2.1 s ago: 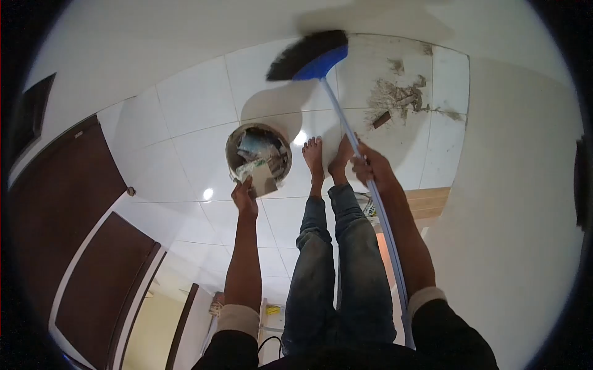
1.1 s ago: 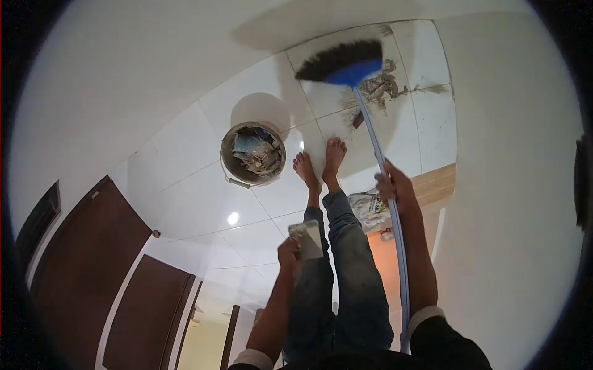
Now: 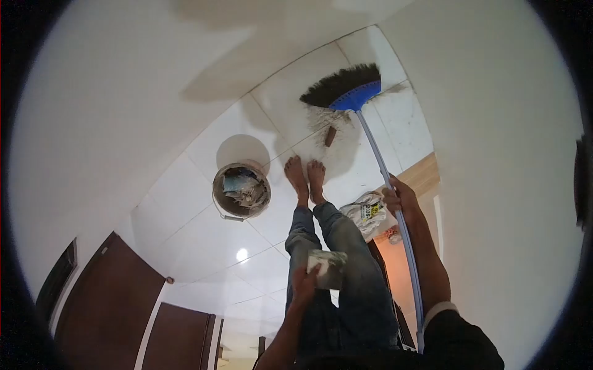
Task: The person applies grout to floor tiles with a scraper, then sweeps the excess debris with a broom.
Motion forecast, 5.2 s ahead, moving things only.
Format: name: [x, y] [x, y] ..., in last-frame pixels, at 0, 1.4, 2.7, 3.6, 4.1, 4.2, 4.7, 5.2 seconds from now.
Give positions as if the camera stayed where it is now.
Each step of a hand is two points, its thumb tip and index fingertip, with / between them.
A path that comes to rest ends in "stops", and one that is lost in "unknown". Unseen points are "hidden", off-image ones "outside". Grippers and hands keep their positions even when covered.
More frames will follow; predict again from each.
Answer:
blue broom with black bristles: [378, 157] [423, 87] [438, 148] [406, 196] [407, 217] [385, 216] [426, 201] [415, 187]
flat rectangular grout scraper: [327, 269] [396, 234] [392, 232] [321, 240] [317, 258] [320, 263] [328, 277] [316, 283]
left hand: [318, 267]/[320, 265] [388, 230]/[389, 232] [385, 227]/[386, 227] [313, 231]/[315, 232] [313, 250]/[314, 251] [316, 255]/[317, 256] [324, 269]/[325, 270] [309, 277]/[311, 277]
right hand: [391, 178]/[385, 175] [447, 112]/[440, 96] [446, 172]/[446, 163] [404, 210]/[403, 206] [396, 231]/[398, 227] [381, 233]/[379, 226] [411, 214]/[419, 209] [405, 207]/[415, 196]

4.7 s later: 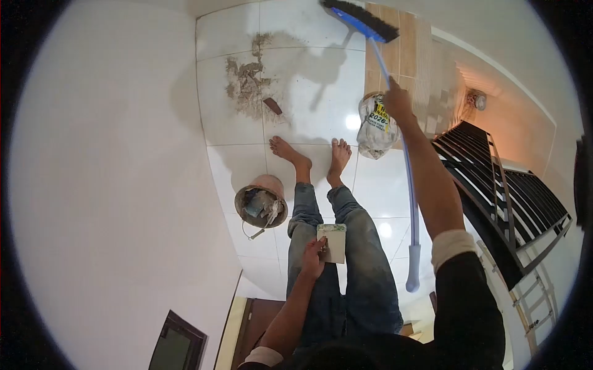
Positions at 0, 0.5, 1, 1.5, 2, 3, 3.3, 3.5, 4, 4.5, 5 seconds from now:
blue broom with black bristles: [384, 68] [341, 77] [296, 101] [260, 88] [221, 49] [215, 55] [221, 58] [199, 66] [200, 84] [216, 126] [220, 177]
flat rectangular grout scraper: [332, 243] [329, 254] [314, 255] [284, 249] [294, 201] [322, 176] [335, 189] [331, 191] [335, 185] [335, 190] [349, 189]
left hand: [321, 239]/[324, 238] [317, 252]/[320, 251] [304, 254]/[307, 253] [275, 249]/[278, 247] [289, 208]/[291, 203] [314, 183]/[316, 178] [327, 196]/[330, 190] [324, 198]/[326, 192] [328, 195]/[332, 189] [329, 196]/[331, 190] [342, 198]/[346, 190]
right hand: [384, 99]/[388, 82] [355, 106]/[352, 84] [316, 127]/[310, 105] [291, 102]/[274, 85] [235, 48]/[229, 40] [241, 44]/[220, 44] [239, 35]/[221, 44] [219, 42]/[204, 51] [213, 60]/[202, 69] [229, 101]/[216, 109] [227, 172]/[232, 164]

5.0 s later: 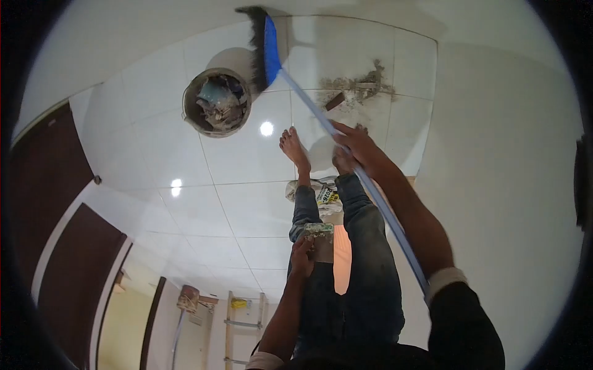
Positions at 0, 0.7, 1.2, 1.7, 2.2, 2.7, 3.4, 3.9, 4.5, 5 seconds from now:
blue broom with black bristles: [315, 111] [341, 111] [405, 105] [434, 110] [446, 145] [422, 188] [434, 211] [444, 192] [429, 160] [429, 160]
flat rectangular grout scraper: [320, 242] [326, 243] [342, 237] [353, 231] [368, 228] [363, 231] [383, 224] [375, 205] [365, 99] [337, 43]
left hand: [308, 238]/[313, 236] [316, 239]/[320, 238] [332, 232]/[335, 230] [344, 228]/[347, 230] [361, 223]/[362, 224] [356, 224]/[357, 226] [381, 215]/[381, 215] [370, 193]/[371, 192] [349, 98]/[342, 100] [297, 45]/[292, 38]
right hand: [340, 144]/[334, 132] [357, 125]/[346, 121] [428, 150]/[431, 128] [448, 152]/[450, 133] [450, 176]/[456, 163] [431, 208]/[433, 199] [441, 256]/[445, 248] [460, 224]/[462, 210] [370, 105]/[371, 97] [342, 42]/[341, 39]

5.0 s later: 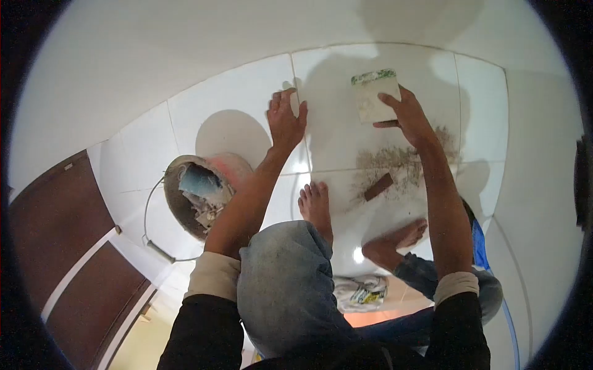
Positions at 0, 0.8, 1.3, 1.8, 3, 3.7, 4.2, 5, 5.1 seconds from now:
flat rectangular grout scraper: [376, 95] [335, 67] [319, 78] [310, 73] [373, 61] [412, 79] [432, 56] [462, 76] [465, 76]
left hand: [308, 103]/[297, 92] [290, 94]/[270, 81] unknown
right hand: [384, 93]/[381, 85] [335, 76]/[332, 69] [321, 79]/[315, 71] [308, 79]/[308, 75] [384, 67]/[369, 57] [420, 82]/[409, 70] [439, 72]/[427, 56] [472, 84]/[458, 65] [473, 84]/[461, 67]

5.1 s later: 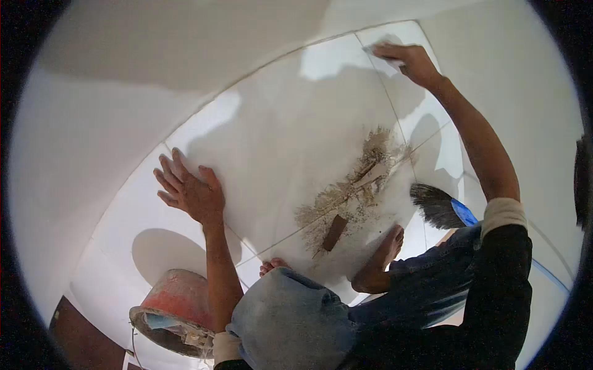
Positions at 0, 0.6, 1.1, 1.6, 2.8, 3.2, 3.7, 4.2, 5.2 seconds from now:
flat rectangular grout scraper: [384, 53] [382, 46] [389, 39] [410, 48] [447, 111] [440, 101] [387, 112] [425, 71] [287, 105]
right hand: [397, 58]/[374, 45] [390, 48]/[373, 39] [403, 53]/[388, 38] [418, 52]/[412, 43] [442, 117]/[440, 112] [436, 111]/[434, 104] [406, 117]/[399, 105] [425, 80]/[427, 72] [270, 108]/[275, 105]

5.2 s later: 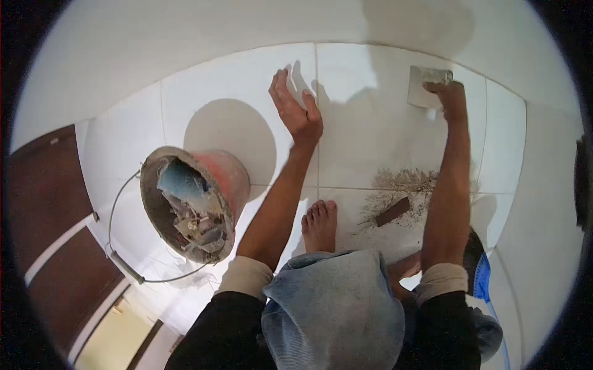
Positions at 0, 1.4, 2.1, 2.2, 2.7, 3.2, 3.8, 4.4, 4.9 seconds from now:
blue broom with black bristles: [485, 294] [485, 294] [485, 294] [485, 294] [485, 294] [485, 294] [485, 294] [485, 294] [504, 329]
flat rectangular grout scraper: [429, 87] [301, 131] [322, 89] [329, 146] [397, 96] [441, 101] [480, 91] [477, 163] [430, 360]
left hand: [308, 92]/[287, 70] [243, 163]/[221, 157] [245, 164]/[226, 156] [244, 163]/[226, 156] [249, 164]/[230, 155] [315, 171]/[297, 154] [325, 171]/[312, 152] [425, 190]/[399, 159] [445, 358]/[438, 326]
right hand: [418, 80]/[419, 82] [297, 139]/[289, 126] [329, 112]/[323, 98] [334, 143]/[324, 129] [395, 112]/[394, 106] [435, 113]/[436, 100] [477, 102]/[479, 97] [474, 180]/[474, 166] [499, 309]/[500, 305]

